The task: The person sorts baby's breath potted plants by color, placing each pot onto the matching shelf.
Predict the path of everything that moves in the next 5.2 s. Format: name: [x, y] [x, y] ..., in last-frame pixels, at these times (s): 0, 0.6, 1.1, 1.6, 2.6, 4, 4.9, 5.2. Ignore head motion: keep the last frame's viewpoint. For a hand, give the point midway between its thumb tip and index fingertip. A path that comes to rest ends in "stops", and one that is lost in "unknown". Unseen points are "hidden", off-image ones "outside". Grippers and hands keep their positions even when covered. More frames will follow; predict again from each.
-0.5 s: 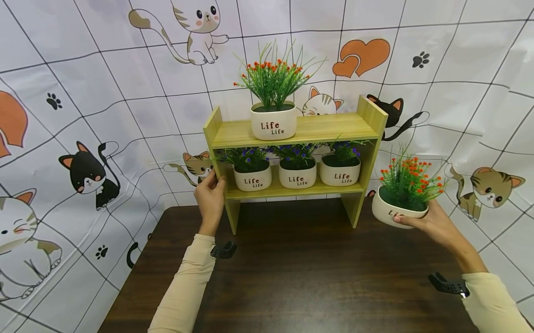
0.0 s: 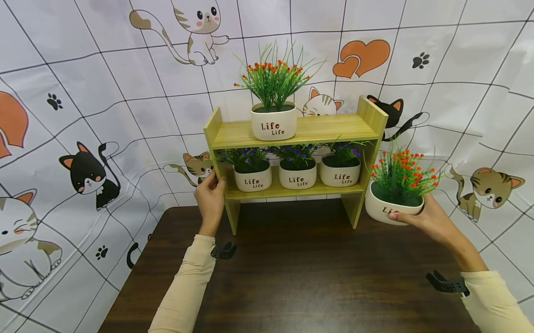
white pot of orange baby's breath: [396, 194] [391, 188] [387, 175] [378, 158] [359, 111] [328, 98] [321, 104] [321, 104]
right hand: [387, 198] [382, 194] [378, 182] [368, 167] [354, 122] [330, 101] stops

